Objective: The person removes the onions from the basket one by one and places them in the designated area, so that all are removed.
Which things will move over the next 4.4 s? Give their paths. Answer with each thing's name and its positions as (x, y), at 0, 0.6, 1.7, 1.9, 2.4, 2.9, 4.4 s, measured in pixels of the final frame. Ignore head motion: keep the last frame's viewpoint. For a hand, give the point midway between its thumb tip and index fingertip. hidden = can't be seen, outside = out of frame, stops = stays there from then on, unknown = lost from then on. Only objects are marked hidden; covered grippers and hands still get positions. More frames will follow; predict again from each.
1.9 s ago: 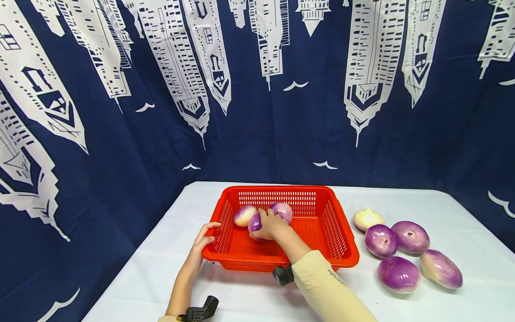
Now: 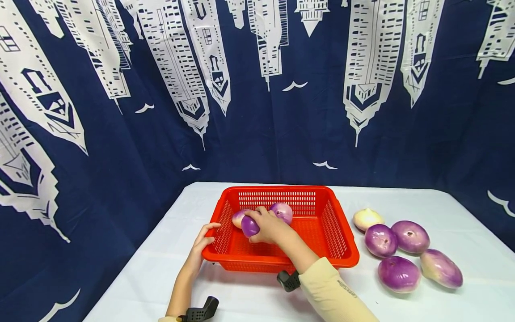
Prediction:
dark purple onion: (253, 226) (254, 221) (295, 204) (309, 202) (352, 202) (400, 206) (445, 244)
right hand: (253, 227) (254, 222) (294, 205) (307, 202) (351, 200) (401, 200) (451, 234)

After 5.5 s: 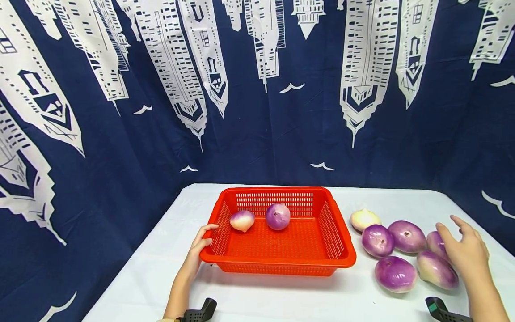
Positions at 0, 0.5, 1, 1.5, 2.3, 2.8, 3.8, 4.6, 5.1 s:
right hand: (455, 219) (422, 206) (377, 202) (334, 202) (293, 208) (286, 209) (277, 214) (277, 211) (279, 217)

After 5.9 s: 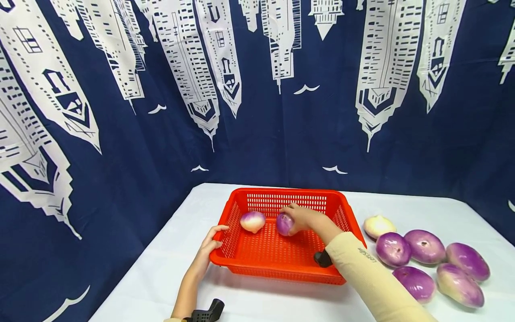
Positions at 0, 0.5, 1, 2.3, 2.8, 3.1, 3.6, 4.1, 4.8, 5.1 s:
round light purple onion: (287, 223) (289, 217) (295, 204) (347, 208) (381, 222) (398, 237) (437, 263) (446, 266) (427, 255) (435, 262)
oblong purple and cream onion: (459, 285) (459, 285) (459, 285) (459, 285) (459, 285) hidden hidden hidden hidden (428, 260)
right hand: (290, 224) (292, 217) (299, 203) (352, 208) (386, 221) (407, 234) (446, 258) (453, 259) (435, 248) (439, 249)

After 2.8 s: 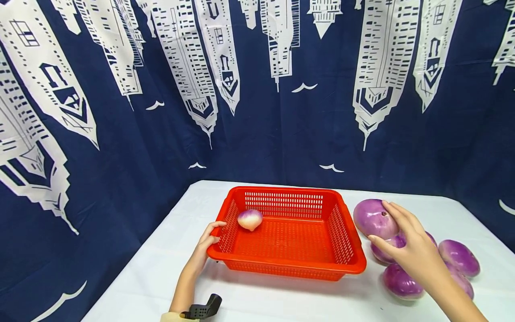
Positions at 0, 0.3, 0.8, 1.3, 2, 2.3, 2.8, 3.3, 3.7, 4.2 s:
round light purple onion: (376, 219) (393, 234) (430, 259) (438, 262) (420, 251) (428, 259) (444, 272) (462, 288) stops
oblong purple and cream onion: (453, 281) hidden hidden hidden hidden (421, 256) (418, 268) stops
round purple onion: (387, 247) (387, 247) (387, 247) (387, 247) (387, 247) (383, 245) (370, 248) stops
large purple onion: (404, 281) (404, 281) (404, 281) (404, 281) (404, 281) (404, 282) (419, 297) stops
right hand: (382, 218) (401, 231) (438, 254) (445, 255) (428, 245) (432, 245) (423, 231) (385, 211) (355, 203) (319, 192)

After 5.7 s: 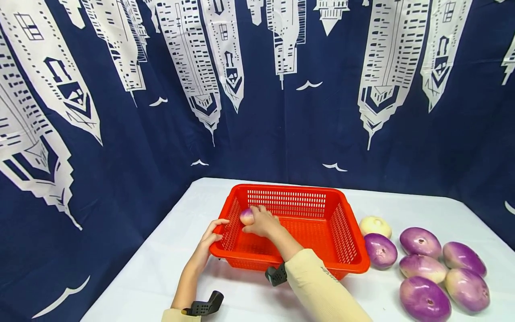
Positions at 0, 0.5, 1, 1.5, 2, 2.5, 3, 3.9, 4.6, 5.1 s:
small purple and white onion: (250, 216) (250, 218) (246, 229) (245, 231) (247, 221) (258, 211) (279, 207) (368, 229) (394, 265) (392, 277)
right hand: (252, 218) (254, 220) (247, 229) (248, 232) (250, 220) (259, 211) (280, 210) (368, 233) (392, 264) (389, 270)

